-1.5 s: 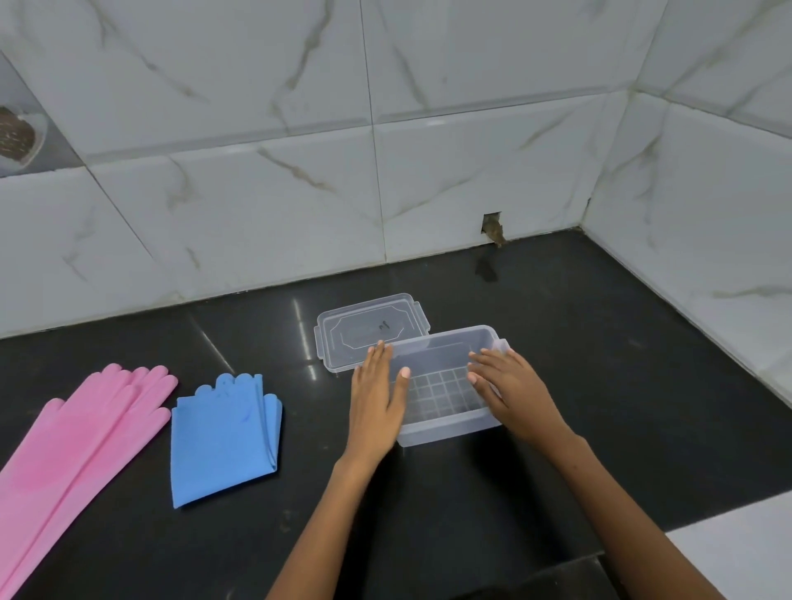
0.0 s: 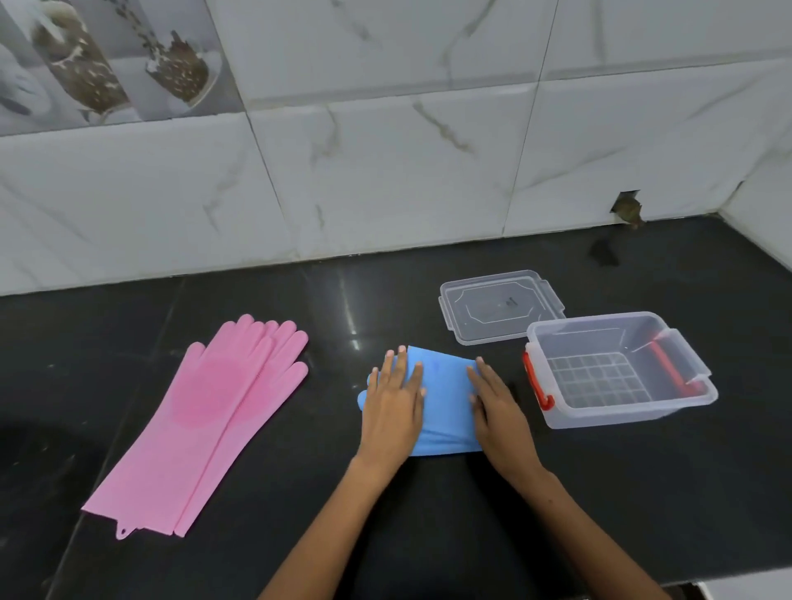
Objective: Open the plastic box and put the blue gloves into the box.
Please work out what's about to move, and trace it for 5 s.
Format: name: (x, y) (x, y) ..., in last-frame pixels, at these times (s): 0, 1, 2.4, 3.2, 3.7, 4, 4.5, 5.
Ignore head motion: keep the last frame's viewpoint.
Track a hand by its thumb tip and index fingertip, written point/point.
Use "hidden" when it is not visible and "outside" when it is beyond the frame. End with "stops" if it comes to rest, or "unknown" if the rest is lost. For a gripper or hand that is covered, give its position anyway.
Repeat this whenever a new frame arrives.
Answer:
folded blue rubber gloves: (438, 401) (424, 405) (618, 338) (613, 356) (610, 371) (617, 371) (597, 374) (583, 366)
left hand: (420, 383)/(417, 356) (384, 409)/(374, 377) (559, 344)/(543, 295) (583, 377)/(552, 332) (604, 355)/(579, 324) (607, 378)/(595, 334) (578, 391)/(584, 348) (565, 380)/(573, 347)
right hand: (473, 394)/(471, 362) (466, 399)/(468, 367) (660, 327)/(652, 291) (631, 355)/(617, 314) (619, 386)/(588, 349) (635, 370)/(608, 342) (639, 387)/(593, 360) (612, 379)/(585, 361)

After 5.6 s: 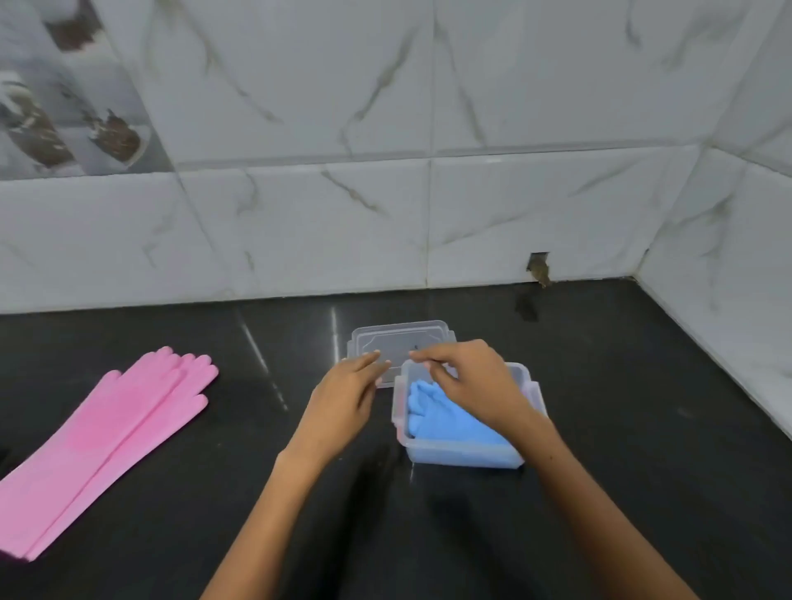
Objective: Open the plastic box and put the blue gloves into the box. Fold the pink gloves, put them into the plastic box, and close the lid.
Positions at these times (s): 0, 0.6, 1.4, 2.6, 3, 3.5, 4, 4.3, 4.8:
pink rubber glove: (84, 445) (84, 445) (97, 438) (248, 460) (244, 454) stops
pink rubber glove: (134, 443) (134, 443) (105, 463) (116, 469) (120, 463) stops
left hand: (374, 379)/(391, 357) (123, 480)/(133, 458) (59, 477)/(69, 486) (160, 456)/(152, 423) (179, 445)/(174, 411) (180, 443)/(176, 409) (181, 445)/(177, 411) (186, 437)/(188, 410) (303, 418)/(291, 423)
right hand: (429, 360)/(410, 353) (198, 465)/(190, 456) (124, 415)/(132, 416) (226, 452)/(239, 418) (227, 449)/(236, 415) (230, 444)/(239, 409) (230, 444)/(239, 411) (261, 448)/(268, 428) (273, 494)/(285, 484)

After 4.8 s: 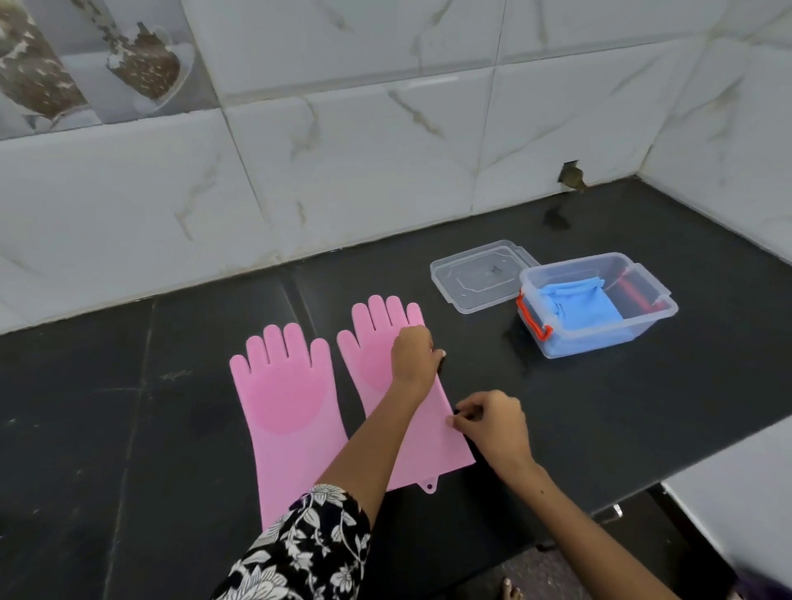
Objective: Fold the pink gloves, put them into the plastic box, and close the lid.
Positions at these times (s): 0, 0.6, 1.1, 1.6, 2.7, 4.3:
pink rubber glove: (398, 393) (365, 392) (301, 429) (297, 428) (287, 431) (289, 437)
pink rubber glove: (292, 423) (292, 423) (292, 423) (216, 383) (277, 441) (280, 444)
left hand: (439, 349)/(431, 356) (334, 341)/(342, 332) (252, 394)/(256, 399) (233, 399)/(233, 395) (270, 471)/(255, 475) (241, 464)/(255, 444)
right hand: (450, 418)/(455, 408) (379, 416)/(371, 390) (325, 414)/(328, 400) (315, 361)/(314, 354) (343, 449)/(347, 442) (337, 435)/(320, 427)

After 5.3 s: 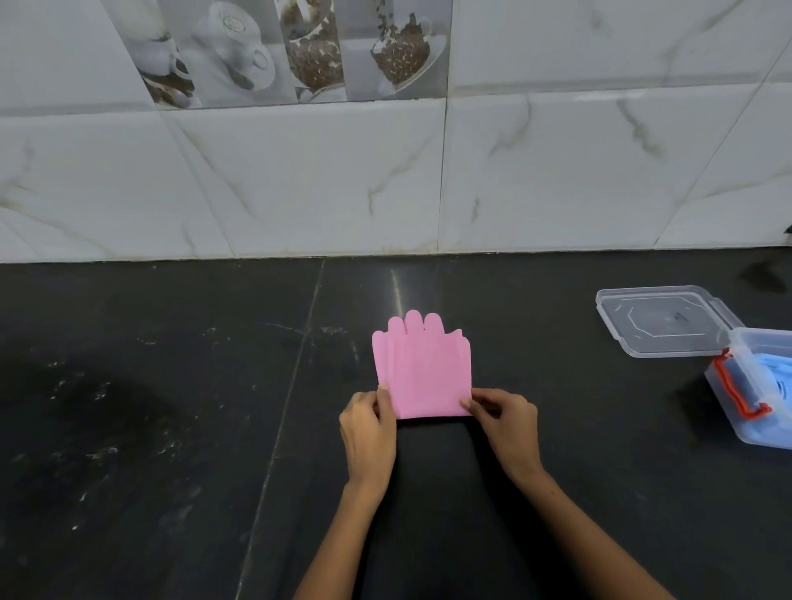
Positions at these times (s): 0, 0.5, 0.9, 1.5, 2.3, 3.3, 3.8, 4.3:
pink rubber glove: (424, 369) (423, 369) (424, 368) (419, 364) (423, 366) (486, 406) (494, 409) (496, 409)
pink rubber glove: (420, 372) (418, 373) (419, 372) (416, 367) (419, 370) (483, 411) (494, 419) (493, 418)
left hand: (386, 389)/(392, 419) (386, 395)/(386, 406) (389, 393)/(386, 400) (403, 364)/(407, 330) (401, 366)/(400, 338) (473, 402)/(465, 367) (464, 399)/(456, 363) (442, 431)/(432, 393)
right hand: (462, 402)/(467, 389) (461, 392)/(468, 387) (467, 395)/(471, 381) (413, 370)/(409, 340) (429, 409)/(416, 397) (484, 399)/(485, 362) (521, 384)/(518, 355) (538, 409)/(535, 378)

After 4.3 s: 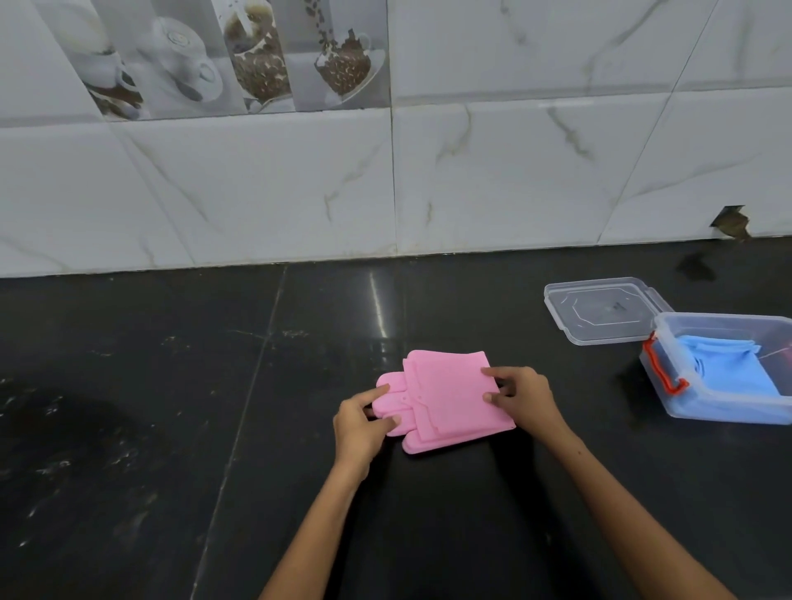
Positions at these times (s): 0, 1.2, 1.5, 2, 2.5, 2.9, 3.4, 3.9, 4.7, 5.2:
pink rubber glove: (448, 400) outside (783, 352) (764, 355) (728, 360) (728, 362) (727, 369) (697, 376) (711, 374) (711, 374)
pink rubber glove: (445, 408) (786, 355) (770, 361) (758, 364) (722, 369) (721, 370) (721, 377) (691, 384) stops
clear plastic lid: (605, 310) (605, 310) (605, 310) (605, 310) (605, 310) (605, 310) (605, 310) (605, 310) (609, 308) (653, 283)
left hand: (396, 423)/(388, 388) (713, 351)/(699, 310) (716, 362)/(690, 325) (751, 368)/(729, 321) (713, 370)/(702, 331) (709, 369)/(703, 334) (691, 379)/(695, 342) (674, 385)/(672, 351) (579, 321)/(581, 321) (606, 295)/(590, 276)
right hand: (487, 398)/(484, 368) outside outside (776, 365)/(747, 326) (734, 381)/(714, 339) (740, 382)/(711, 344) (774, 387)/(725, 341) (732, 381)/(693, 344) (702, 314)/(680, 315) (749, 291)/(748, 271)

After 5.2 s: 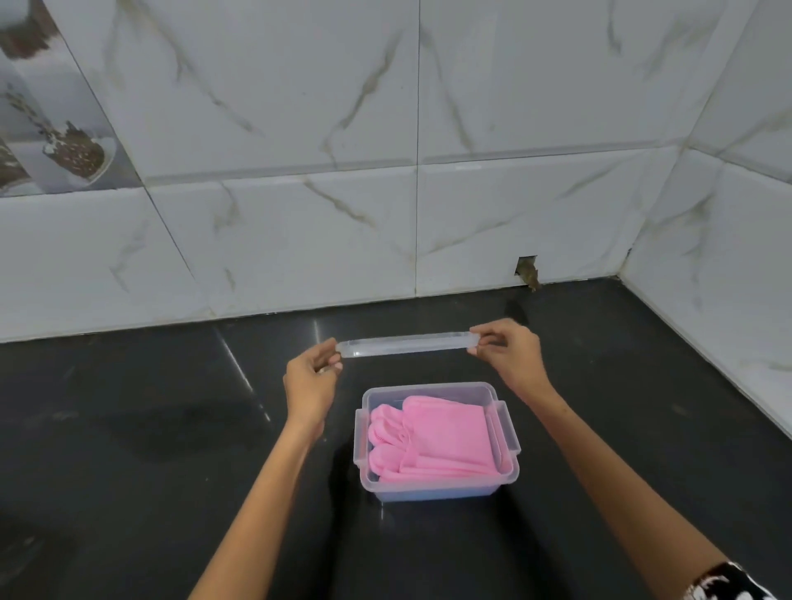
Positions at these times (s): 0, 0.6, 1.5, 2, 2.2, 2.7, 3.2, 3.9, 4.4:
clear plastic lid: (407, 344) (438, 418) (431, 435) (432, 435) (432, 434) (435, 435) (429, 435) stops
left hand: (339, 363)/(332, 343) (378, 413)/(369, 403) (367, 428)/(361, 420) (367, 422)/(362, 425) (369, 430)/(368, 424) (358, 432)/(352, 409) (468, 419)/(463, 384) (466, 414)/(458, 376) (467, 413)/(458, 376)
right hand: (470, 352)/(473, 332) (503, 382)/(497, 385) (391, 445)/(386, 401) (389, 444)/(387, 398) (389, 443)/(385, 399) (400, 432)/(389, 397) (518, 416)/(519, 396) (505, 414)/(498, 423) (503, 421)/(508, 410)

